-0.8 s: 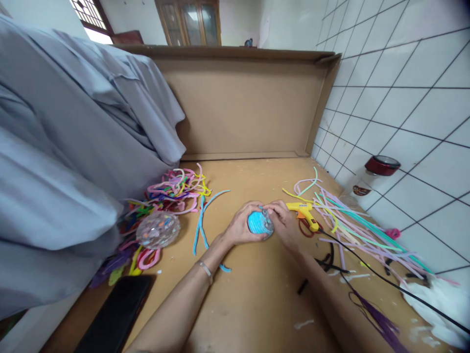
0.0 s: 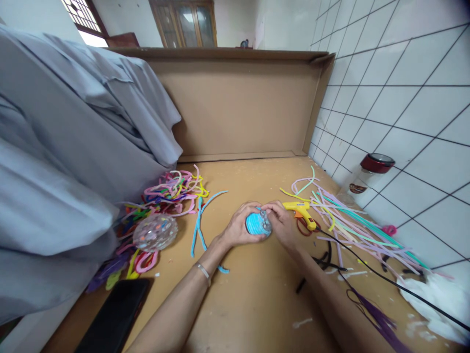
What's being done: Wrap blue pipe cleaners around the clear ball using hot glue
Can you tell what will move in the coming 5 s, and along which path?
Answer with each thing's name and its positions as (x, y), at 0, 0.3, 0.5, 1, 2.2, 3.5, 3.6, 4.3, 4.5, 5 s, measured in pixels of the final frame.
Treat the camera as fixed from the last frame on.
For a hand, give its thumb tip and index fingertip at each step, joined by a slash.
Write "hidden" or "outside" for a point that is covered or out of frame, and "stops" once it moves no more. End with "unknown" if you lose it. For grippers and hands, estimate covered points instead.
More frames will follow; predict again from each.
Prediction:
right hand: (267, 210)/(261, 211) (266, 210)/(259, 212) (267, 210)/(260, 211) (268, 212)/(257, 210) (264, 211)/(257, 209) (260, 218)/(261, 216) (261, 217)/(261, 213) (264, 211)/(259, 210) (263, 212)/(258, 209) (258, 220)/(258, 207)

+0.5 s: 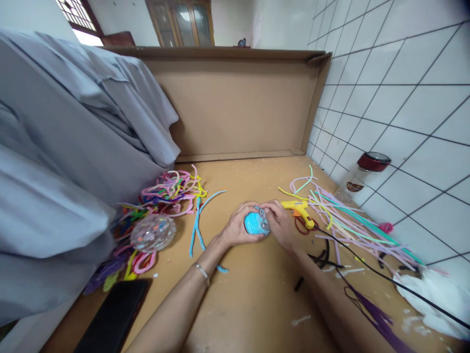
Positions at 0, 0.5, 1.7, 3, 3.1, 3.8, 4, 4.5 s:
right hand: (265, 209)/(258, 210) (266, 211)/(255, 210) (262, 211)/(256, 208) (259, 217)/(260, 215) (260, 216)/(260, 212) (262, 210)/(257, 210) (262, 211)/(257, 209) (256, 219)/(257, 207)

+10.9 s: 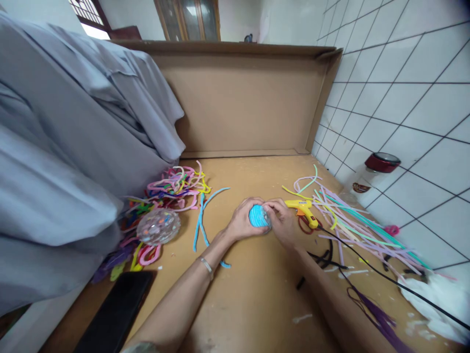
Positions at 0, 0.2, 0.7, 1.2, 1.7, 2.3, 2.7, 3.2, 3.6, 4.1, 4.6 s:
yellow hot glue gun: (303, 208) (303, 208) (303, 208) (297, 204) (302, 194) (287, 198) (299, 197) (300, 203) (327, 207) (289, 200) (287, 200)
left hand: (266, 227)/(264, 206) (266, 228)/(264, 207) (266, 227)/(263, 206) (262, 220)/(254, 200) stops
right hand: (267, 207)/(262, 208) (266, 206)/(262, 207) (265, 205)/(261, 207) (293, 209)/(306, 205) (298, 200)/(306, 196) (285, 205)/(291, 203) (296, 204)/(305, 204) (303, 211)/(311, 206) (321, 212)/(331, 213) (285, 203)/(289, 203) (285, 205)/(289, 202)

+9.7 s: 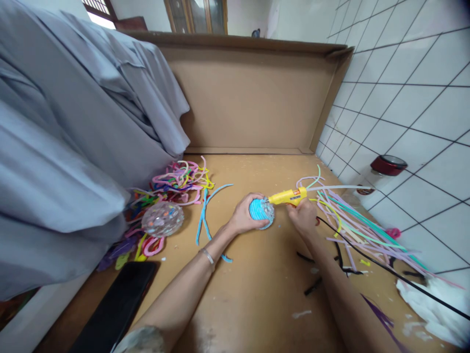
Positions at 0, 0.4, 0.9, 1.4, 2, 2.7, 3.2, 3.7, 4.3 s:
right hand: (289, 204)/(292, 204) (289, 203)/(293, 205) (290, 204)/(292, 204) (289, 203)/(292, 205) (286, 204)/(289, 205) (285, 205)/(287, 206) (285, 206)/(286, 207) (290, 207)/(288, 206) (297, 207)/(307, 202)

